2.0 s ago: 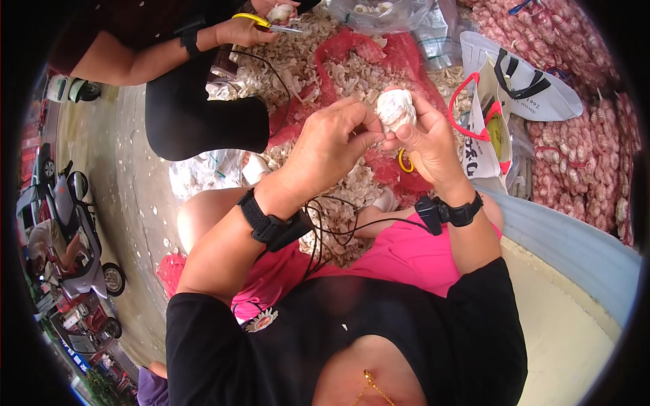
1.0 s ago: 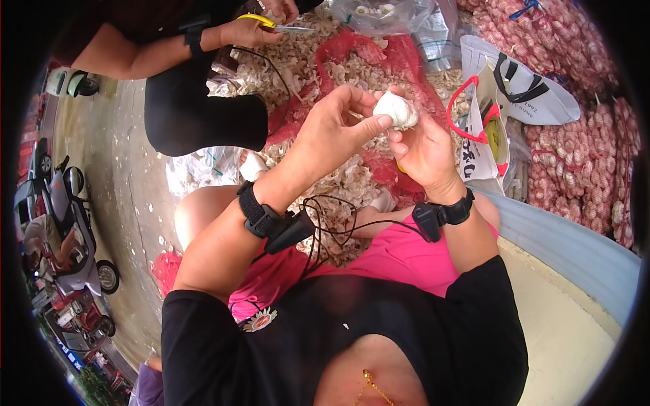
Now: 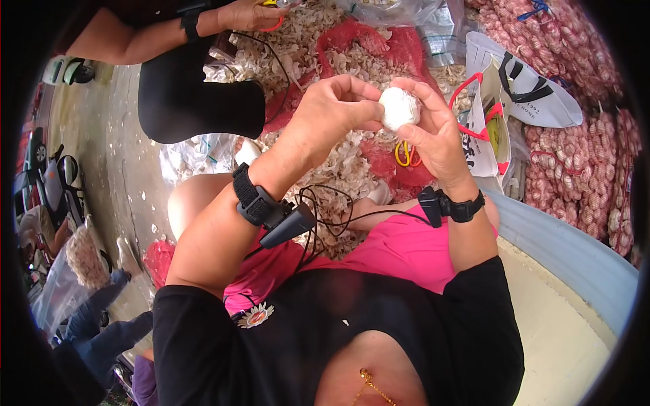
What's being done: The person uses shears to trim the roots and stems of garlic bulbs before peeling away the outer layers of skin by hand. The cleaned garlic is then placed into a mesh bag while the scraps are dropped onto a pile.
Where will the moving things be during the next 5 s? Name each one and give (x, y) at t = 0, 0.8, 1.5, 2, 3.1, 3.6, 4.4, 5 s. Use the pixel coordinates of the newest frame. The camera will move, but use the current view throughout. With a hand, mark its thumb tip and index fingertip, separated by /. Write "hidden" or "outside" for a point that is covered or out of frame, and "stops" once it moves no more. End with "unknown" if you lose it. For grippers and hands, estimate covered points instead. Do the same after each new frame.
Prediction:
white garlic bulb: (399, 109) (397, 108) (399, 109) (396, 111) (398, 107) (395, 108) (398, 102) (409, 96)
left hand: (384, 106)/(378, 97) (380, 113)/(376, 100) (388, 116)/(394, 101) (387, 132)/(388, 127) (385, 121)/(383, 109) (382, 118)/(384, 107) (390, 111)/(384, 98) (399, 152)/(392, 140)
right hand: (397, 128)/(397, 85) (417, 103)/(386, 96) (420, 96)/(387, 103) (412, 96)/(385, 103) (422, 94)/(392, 102) (410, 98)/(388, 103) (414, 100)/(399, 94) (417, 95)/(396, 89)

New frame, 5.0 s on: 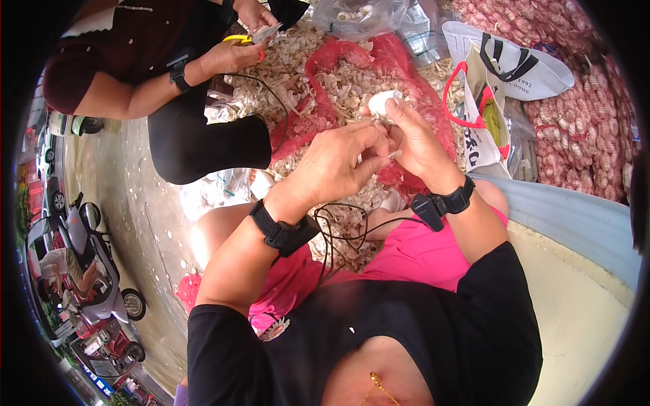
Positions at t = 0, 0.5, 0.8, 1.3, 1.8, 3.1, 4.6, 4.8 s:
white garlic bulb: (385, 105) (380, 108) (369, 111) (364, 116) (364, 120) (363, 117) (357, 110) (363, 111)
left hand: (382, 159)/(373, 150) (369, 122)/(359, 106) (369, 118)/(363, 106) (376, 132)/(358, 108) (373, 129)/(358, 114) (371, 119)/(358, 114) (349, 102)/(356, 106) (365, 114)/(355, 106)
right hand: (391, 101)/(373, 101) (386, 108)/(372, 96) (374, 127)/(372, 94) (380, 121)/(381, 102) (384, 122)/(377, 113) (386, 118)/(391, 116) (386, 106)/(375, 102) (376, 116)/(367, 112)

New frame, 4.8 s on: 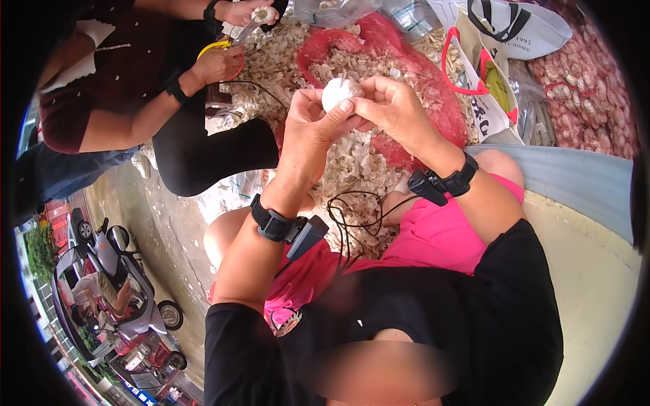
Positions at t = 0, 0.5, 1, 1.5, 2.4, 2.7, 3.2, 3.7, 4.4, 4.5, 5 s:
white garlic bulb: (342, 96) (338, 93) (337, 99) (344, 105) (288, 107) (268, 111) (210, 162) (220, 154) (323, 63) (325, 61) hidden
shears with yellow and orange handles: hidden hidden hidden hidden (416, 121) (416, 123) (418, 123) (532, 186) (395, 127) (409, 123) hidden
left hand: (344, 100)/(335, 93) (324, 89)/(331, 92) (311, 87)/(350, 95) (327, 90)/(350, 98) (264, 87)/(300, 95) (233, 94)/(280, 91) (181, 149)/(220, 147) (185, 127)/(227, 150) (298, 38)/(329, 58) (298, 32)/(331, 53) unknown
right hand: (356, 99)/(349, 97) (359, 92)/(353, 90) (353, 100)/(345, 80) (364, 99)/(359, 92) (403, 133)/(414, 122) (409, 134)/(421, 123) (414, 112)/(412, 114) (556, 239)/(538, 177) (360, 151)/(392, 98) (374, 152)/(408, 97) unknown

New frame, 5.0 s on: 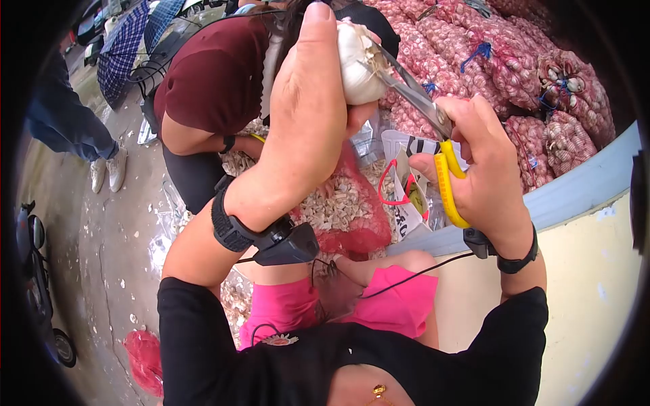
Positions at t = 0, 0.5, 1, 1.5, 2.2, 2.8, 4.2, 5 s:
white garlic bulb: (355, 64) (406, 166) (382, 164) (382, 164) (375, 175) (314, 186) (306, 186) (321, 190)
shears with yellow and orange handles: (445, 140) (424, 207) (406, 205) (400, 206) (400, 178) (358, 182) (356, 210) (358, 219)
left hand: (323, 25)/(381, 54) (401, 137)/(418, 162) (387, 140)/(389, 165) (376, 144)/(385, 153) (378, 186)/(376, 161) (323, 198)/(310, 169) (317, 201)/(300, 171) (331, 206)/(318, 176)
right hand: (411, 163)/(437, 111) (408, 209)/(420, 196) (392, 211)/(408, 191) (386, 211)/(402, 194) (382, 181)/(393, 164) (337, 190)/(348, 168) (344, 220)/(349, 198) (352, 225)/(358, 205)

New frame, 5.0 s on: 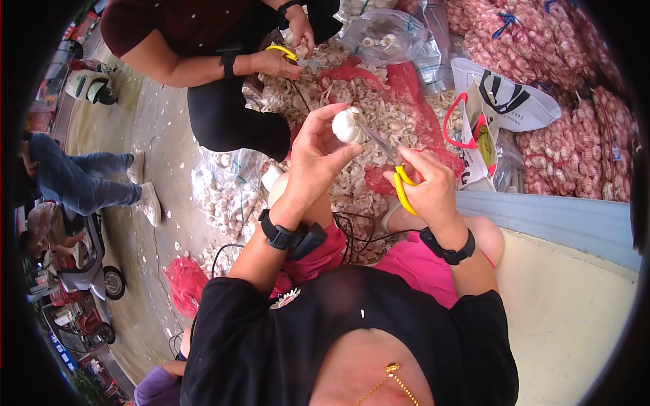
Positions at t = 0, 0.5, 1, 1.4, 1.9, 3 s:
white garlic bulb: (348, 126) (343, 127) (338, 125) (341, 136) (318, 165) (261, 150)
shears with yellow and orange handles: (400, 167) (393, 168) (389, 167) (397, 152) (361, 131) (347, 165)
left hand: (361, 148)/(346, 107) (363, 149)/(338, 106) (359, 144)/(326, 109) (361, 153)/(328, 115) (339, 179)/(307, 147) (230, 131)/(279, 136)
right hand: (391, 174)/(401, 150) (380, 179)/(394, 154) (375, 174)/(391, 149) (373, 164)/(386, 143) (344, 142)/(355, 117) (344, 173)/(340, 146)

